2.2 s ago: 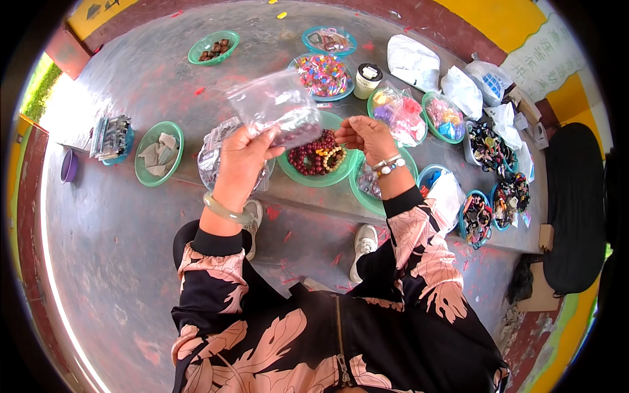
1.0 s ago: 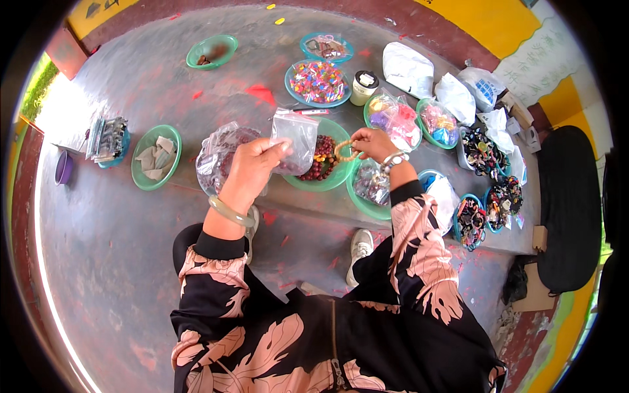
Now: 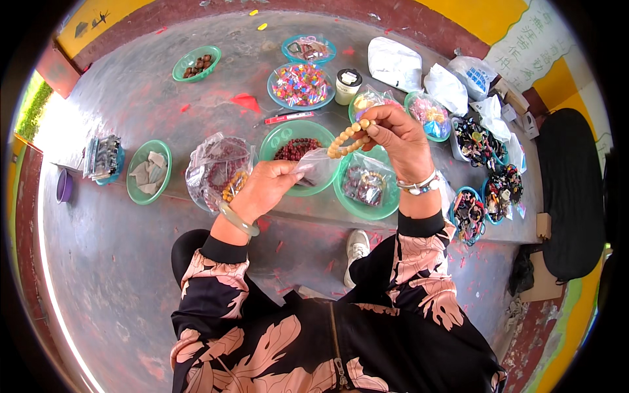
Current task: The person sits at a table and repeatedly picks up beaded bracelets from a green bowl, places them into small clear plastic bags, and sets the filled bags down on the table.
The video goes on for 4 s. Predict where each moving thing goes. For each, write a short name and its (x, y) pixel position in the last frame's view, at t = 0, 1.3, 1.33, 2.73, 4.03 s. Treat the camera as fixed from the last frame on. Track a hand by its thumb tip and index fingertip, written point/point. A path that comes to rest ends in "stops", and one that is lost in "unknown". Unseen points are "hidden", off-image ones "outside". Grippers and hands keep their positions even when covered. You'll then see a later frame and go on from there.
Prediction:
clear zip bag with dark bracelet: (316, 168) (314, 169) (314, 169) (307, 171) (305, 183)
pale yellow bead bracelet: (350, 140) (355, 137) (355, 137) (345, 185) (340, 194)
left hand: (302, 175)/(308, 171) (292, 173)/(299, 171) (292, 173)/(299, 172) (290, 174)/(293, 169) (304, 181)/(302, 176)
right hand: (370, 126)/(363, 117) (378, 125)/(372, 115) (378, 125)/(371, 115) (331, 170)/(330, 168) (323, 176)/(323, 176)

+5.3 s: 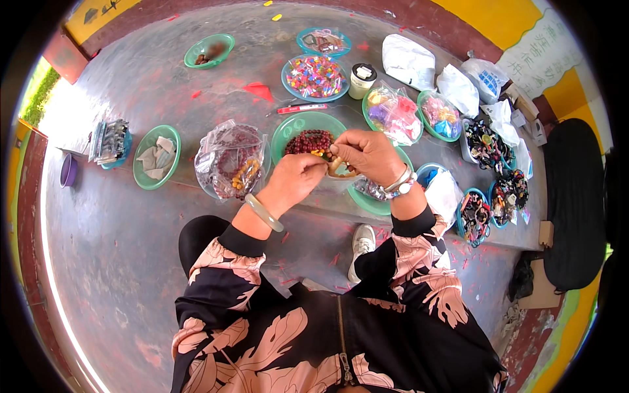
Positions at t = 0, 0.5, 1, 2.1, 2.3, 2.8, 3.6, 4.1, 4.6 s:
clear zip bag with dark bracelet: (329, 173) (324, 172) (310, 153) (316, 127) (318, 130) (370, 125) (372, 168) (374, 167) (381, 177)
pale yellow bead bracelet: (340, 166) (332, 156) (323, 158) (324, 136) (328, 138) (364, 137) (365, 176) stops
left hand: (323, 166)/(323, 166) (314, 154)/(321, 157) (279, 130)/(292, 131) (316, 155)/(319, 145) (313, 153)/(318, 150) (325, 153)/(333, 157) (327, 159)/(329, 164) (300, 142)/(307, 146) (190, 112)/(198, 118)
right hand: (335, 148)/(336, 153) (341, 141)/(335, 142) (334, 172)/(321, 141) (338, 146)/(331, 129) (342, 147)/(335, 128) (381, 141)/(378, 123) (386, 176)/(388, 174) (360, 179)/(371, 166) (446, 166)/(443, 172)

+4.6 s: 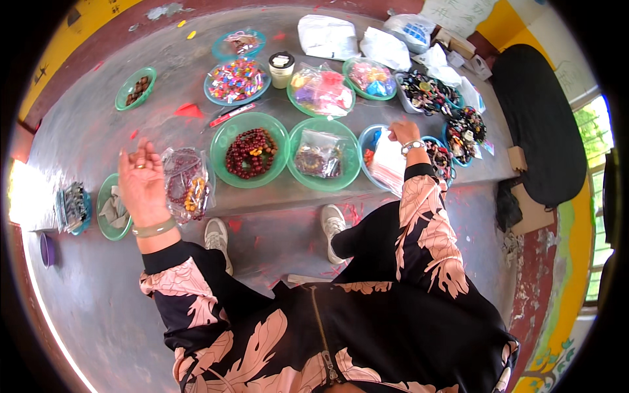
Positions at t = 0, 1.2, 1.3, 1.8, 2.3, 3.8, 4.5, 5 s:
clear zip bag: hidden hidden hidden hidden (312, 132) (255, 174) (204, 175) (194, 168)
left hand: (125, 152)/(133, 156) (142, 143)/(149, 151) (143, 143)/(150, 151) (150, 141)/(156, 149) (238, 148)/(243, 151) (234, 174)/(238, 171) (185, 178)/(186, 183) (178, 176)/(178, 182)
right hand: (389, 124)/(388, 131) (390, 161)/(391, 161) (388, 160)/(389, 159) (398, 143)/(401, 145) (308, 145)/(306, 148) (271, 164)/(268, 161) (264, 137)/(265, 136) (266, 150)/(262, 146)

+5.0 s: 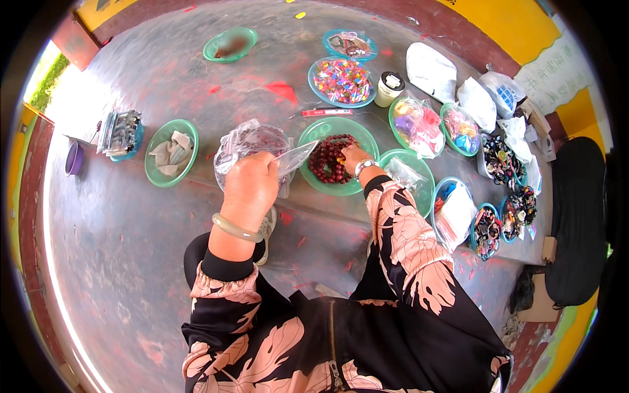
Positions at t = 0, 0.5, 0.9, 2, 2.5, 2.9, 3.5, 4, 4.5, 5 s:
clear zip bag: (295, 159) (306, 163) (326, 169) (357, 187) (352, 175) (358, 186) (395, 146) (376, 146) (359, 152) (355, 164)
dark red bead bracelet: hidden (349, 152) (370, 152) (361, 186) (357, 194) (353, 201) (382, 177) (371, 173) (351, 179) (343, 182)
left hand: (275, 161)/(270, 165) (285, 163)/(282, 165) (307, 167)/(302, 169) (350, 178)/(346, 180) (343, 169)/(340, 174) (349, 167)/(350, 178) (377, 189)/(380, 169) (362, 164)/(369, 161) (342, 154)/(352, 150) (339, 170)/(344, 167)
right hand: (348, 161)/(345, 154) (351, 153)/(354, 146) (380, 149)/(378, 142) (366, 190)/(365, 181) (383, 174)/(378, 152) (368, 197)/(353, 183) (430, 134)/(402, 131) (404, 146)/(386, 130) (403, 147)/(379, 134) (390, 152)/(381, 148)

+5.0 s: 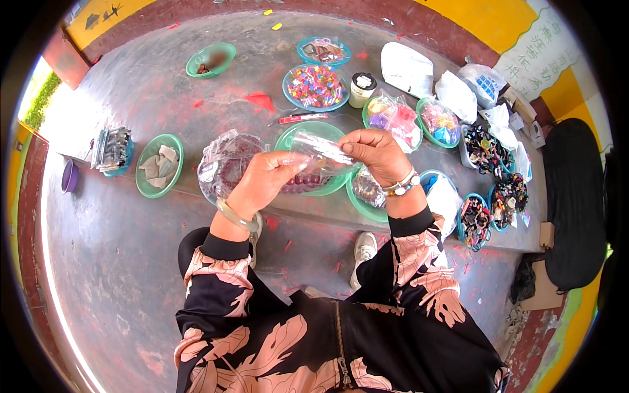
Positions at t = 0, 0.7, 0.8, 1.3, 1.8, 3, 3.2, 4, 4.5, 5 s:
clear zip bag: (316, 160) (320, 156) (315, 158) (309, 160) (307, 165) (274, 164) (269, 165) (280, 170) (311, 178) (324, 182)
dark red bead bracelet: (306, 178) (309, 176) (311, 176) (312, 177) (308, 183) (270, 181) (267, 181) (278, 185) (313, 195) (321, 195)
brown wooden bead bracelet: hidden hidden hidden hidden hidden hidden (332, 165) (343, 156) (351, 146) (339, 155)
left hand: (301, 167)/(308, 165) (307, 148)/(314, 158) (308, 148)/(318, 157) (305, 154)/(315, 153) (306, 155)/(311, 159) (276, 142)/(274, 153) (269, 145)/(265, 155) (281, 152)/(272, 162) (314, 167)/(311, 171) (316, 160)/(320, 163)
right hand: (347, 145)/(340, 143) (329, 153)/(331, 150) (324, 157)/(322, 150) (320, 156)/(317, 148) (316, 162)/(315, 158) (329, 151)/(328, 151) (332, 168)/(330, 167) (342, 151)/(346, 144) (372, 132)/(364, 126) (365, 140)/(356, 139)

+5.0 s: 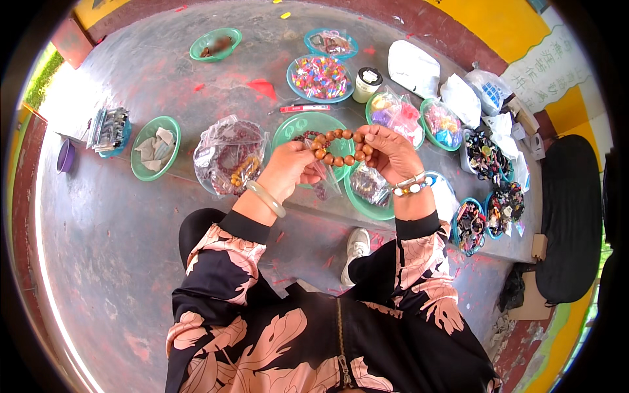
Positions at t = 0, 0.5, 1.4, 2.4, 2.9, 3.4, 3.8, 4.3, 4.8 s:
clear zip bag: (323, 175) (316, 170) (322, 175) (328, 178) (320, 154) (325, 136) (347, 136) (347, 137) (341, 146)
dark red bead bracelet: (319, 188) (317, 181) hidden hidden (311, 172) (304, 163) (324, 161) (336, 162) (333, 182)
brown wooden bead bracelet: (341, 148) (342, 153) (338, 173) (331, 168) (320, 165) (320, 150) (331, 155) (330, 161) (332, 172)
left hand: (317, 151)/(321, 155) (311, 145)/(316, 154) (318, 153)/(317, 169) (316, 155)/(321, 167) (295, 126)/(307, 136) (282, 114)/(292, 118) (317, 153)/(320, 147) (322, 156)/(325, 153) (329, 164)/(333, 163)
right hand: (369, 135)/(360, 133) (364, 148)/(358, 142) (352, 166)/(344, 158) (334, 167)/(329, 155) (337, 173)/(328, 140) (325, 154)/(315, 136) (353, 158)/(344, 139) (359, 135)/(346, 131) (349, 140)/(337, 136)

